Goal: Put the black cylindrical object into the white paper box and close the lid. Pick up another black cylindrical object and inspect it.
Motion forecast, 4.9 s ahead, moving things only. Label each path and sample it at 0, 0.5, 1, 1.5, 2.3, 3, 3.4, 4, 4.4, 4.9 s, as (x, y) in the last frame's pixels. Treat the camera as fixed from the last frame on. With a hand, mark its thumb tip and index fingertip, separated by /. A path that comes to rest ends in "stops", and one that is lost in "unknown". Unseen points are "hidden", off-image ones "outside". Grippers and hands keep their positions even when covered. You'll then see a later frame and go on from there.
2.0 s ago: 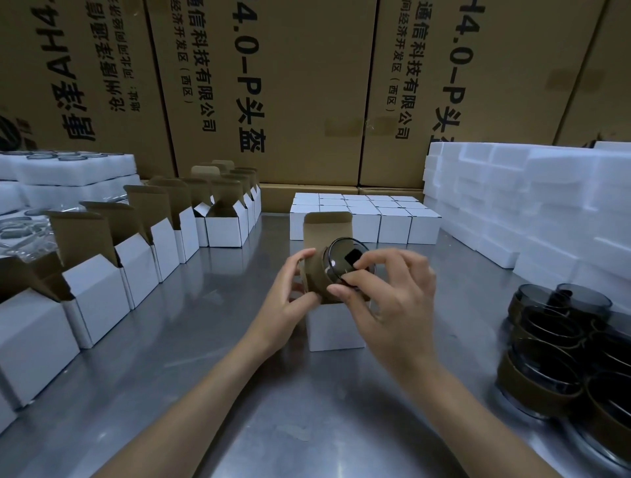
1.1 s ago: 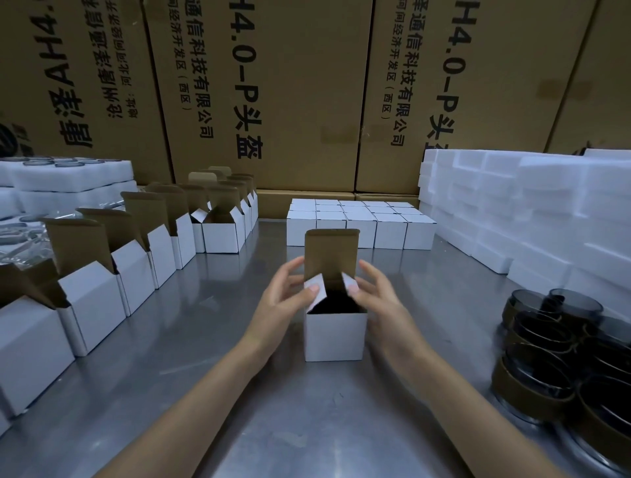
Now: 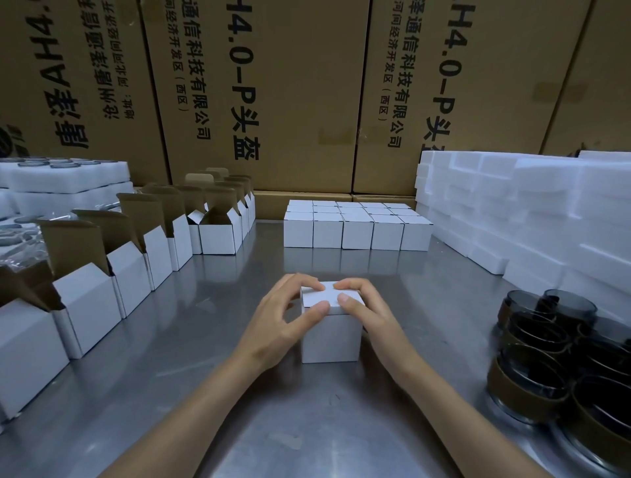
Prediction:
white paper box: (330, 327) (322, 300) (303, 254) (299, 241) stops
dark glass cup with brown sleeve: (523, 306) (523, 306) (523, 306) (523, 306) (523, 306) (523, 306) (523, 306) (502, 302) (329, 310) (327, 314)
left hand: (325, 300)/(326, 293) (324, 305)/(311, 263) (296, 261)/(286, 244) (290, 248)/(282, 236) (287, 248)/(275, 234) (283, 292)/(287, 284) (283, 304)/(288, 299) (285, 305)/(292, 302) (301, 319)/(302, 297) (326, 338)/(314, 291)
right hand: (337, 297)/(332, 291) (321, 293)/(330, 266) (323, 263)/(322, 255) (318, 251)/(317, 253) (324, 253)/(324, 258) (340, 303)/(339, 301) (421, 281)/(436, 278) (459, 298)/(462, 299) (333, 315)/(329, 306) (345, 321)/(330, 276)

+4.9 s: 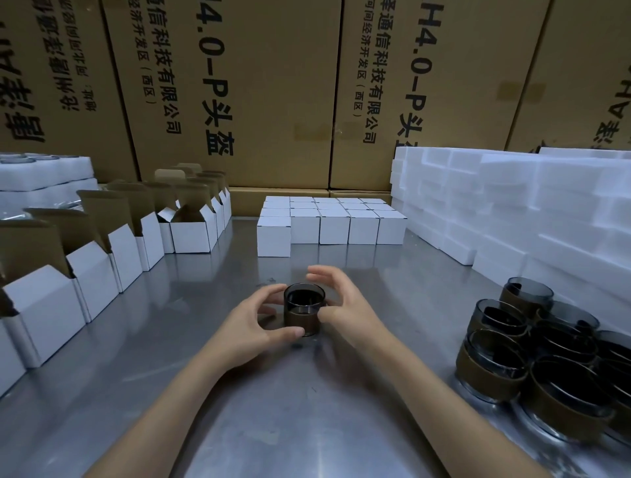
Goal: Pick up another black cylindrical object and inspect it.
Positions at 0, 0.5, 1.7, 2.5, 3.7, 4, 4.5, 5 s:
dark glass cup with brown sleeve: (304, 309) (295, 307) (304, 296) stops
left hand: (303, 333)/(290, 287) (276, 328)/(282, 286) (313, 330)/(299, 266) (302, 309)/(300, 282) (302, 320)/(288, 279) (304, 321)/(294, 272) stops
right hand: (321, 315)/(305, 271) (304, 328)/(304, 285) (297, 300)/(307, 275) (302, 310)/(302, 286) (299, 319)/(309, 272) stops

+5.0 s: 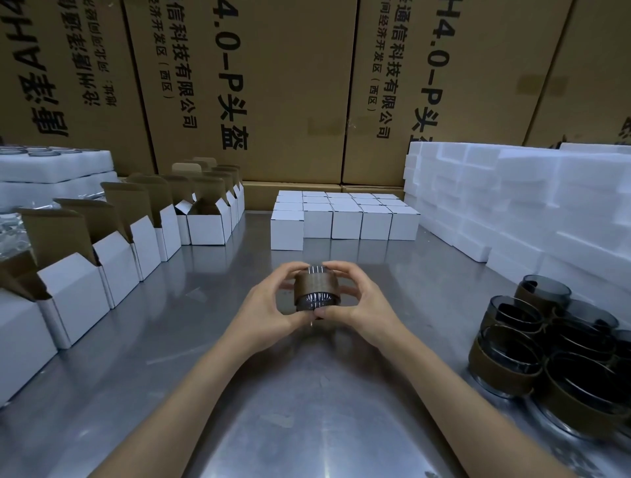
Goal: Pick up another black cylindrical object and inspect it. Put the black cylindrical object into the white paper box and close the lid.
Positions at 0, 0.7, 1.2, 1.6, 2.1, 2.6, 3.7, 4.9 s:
dark glass cup with brown sleeve: (317, 288) (318, 292) (315, 303) (315, 313) stops
white paper box: (208, 224) (208, 224) (208, 224) (208, 224) (210, 215) (245, 228) (320, 282) (319, 283)
left hand: (319, 313)/(311, 267) (317, 326)/(305, 268) (310, 328)/(310, 286) (264, 276)/(260, 263) (249, 227)/(232, 212) (279, 235)/(272, 228) (300, 250)/(298, 237) (292, 269)/(303, 243)
right hand: (312, 313)/(322, 265) (317, 318)/(331, 274) (311, 328)/(322, 284) (333, 273)/(330, 276) (334, 274)/(328, 282) (333, 275)/(327, 284) (343, 258)/(338, 255) (346, 251)/(356, 237)

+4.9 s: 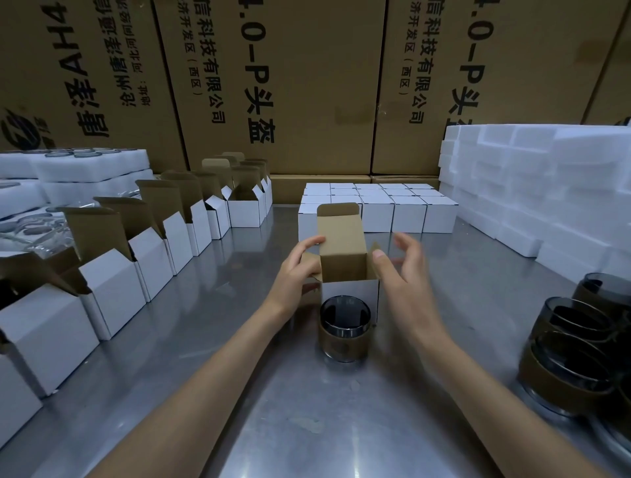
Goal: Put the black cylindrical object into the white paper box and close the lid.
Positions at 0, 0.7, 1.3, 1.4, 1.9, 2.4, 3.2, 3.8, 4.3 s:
dark glass cup with brown sleeve: (345, 327) (340, 261) (339, 275) (338, 276) (350, 276) hidden hidden hidden hidden
white paper box: (349, 282) (349, 301) (347, 299) (348, 299) (352, 299) (352, 298) (350, 298) (349, 292) (363, 255)
left hand: (320, 266)/(332, 238) (322, 256)/(331, 240) (321, 263)/(335, 238) (323, 262)/(334, 237) (330, 269)/(331, 243) (329, 273)/(334, 262) (339, 275)/(339, 260) (340, 272)/(339, 247) (306, 244)/(297, 231)
right hand: (378, 247)/(388, 232) (342, 260)/(345, 269) (348, 269)/(350, 283) (355, 261)/(348, 275) (363, 268)/(371, 241) (367, 269)/(367, 258) (364, 271)/(366, 256) (367, 268)/(362, 255) (361, 258)/(378, 231)

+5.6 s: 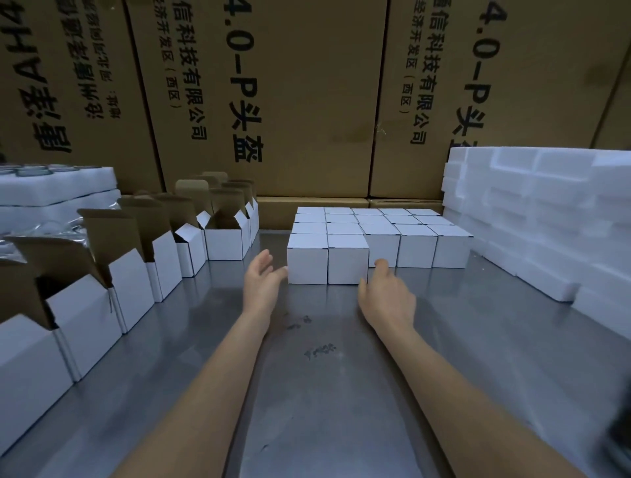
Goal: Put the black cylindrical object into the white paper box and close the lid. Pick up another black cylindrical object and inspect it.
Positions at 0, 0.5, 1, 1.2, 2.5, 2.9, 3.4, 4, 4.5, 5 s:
dark glass cup with brown sleeve: outside outside outside outside (349, 335) (343, 338) (339, 336) (343, 335) (347, 327) (344, 324)
left hand: (285, 268)/(268, 249) (284, 315)/(287, 296) (282, 335)/(292, 326) (278, 333)/(291, 325) (346, 389)/(334, 337) (366, 422)/(353, 343) (364, 411)/(337, 346) (352, 402)/(343, 341) (372, 376)/(347, 355) (363, 378)/(343, 338)
right hand: (366, 275)/(377, 268) (384, 345)/(383, 338) (463, 337)/(462, 338) (578, 322)/(593, 315) (392, 367)/(378, 323) (348, 392)/(357, 337) (347, 410)/(361, 344) (351, 405)/(363, 342) (385, 351)/(358, 353) (365, 364)/(355, 334)

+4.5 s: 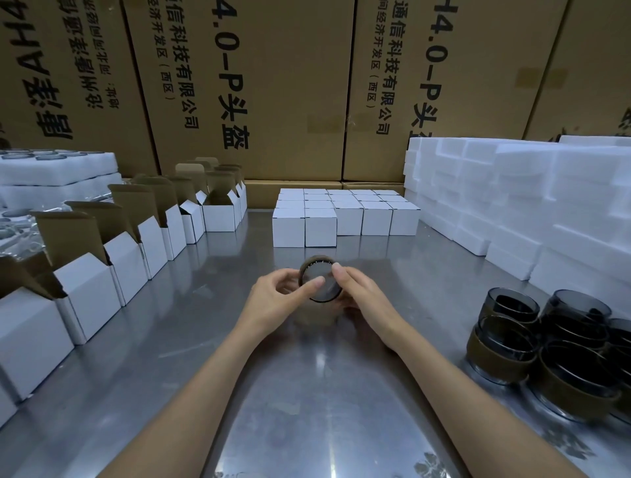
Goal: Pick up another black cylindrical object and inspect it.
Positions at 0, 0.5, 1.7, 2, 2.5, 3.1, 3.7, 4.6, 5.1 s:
dark glass cup with brown sleeve: (320, 279) (318, 277) (320, 278) (322, 280) (324, 280) (318, 283) (319, 291) (322, 306) (327, 321)
left hand: (327, 282)/(314, 279) (323, 288)/(311, 268) (320, 302)/(310, 265) (323, 302)/(319, 258) (323, 301)/(317, 259) (321, 305)/(308, 269) (327, 322)/(313, 268) (261, 251)/(251, 237) (253, 225)/(241, 210)
right hand: (334, 265)/(321, 275) (324, 278)/(320, 266) (314, 303)/(329, 253) (318, 303)/(328, 258) (316, 302)/(330, 258) (312, 305)/(324, 254) (316, 311)/(330, 273) (320, 268)/(318, 279) (317, 274)/(315, 282)

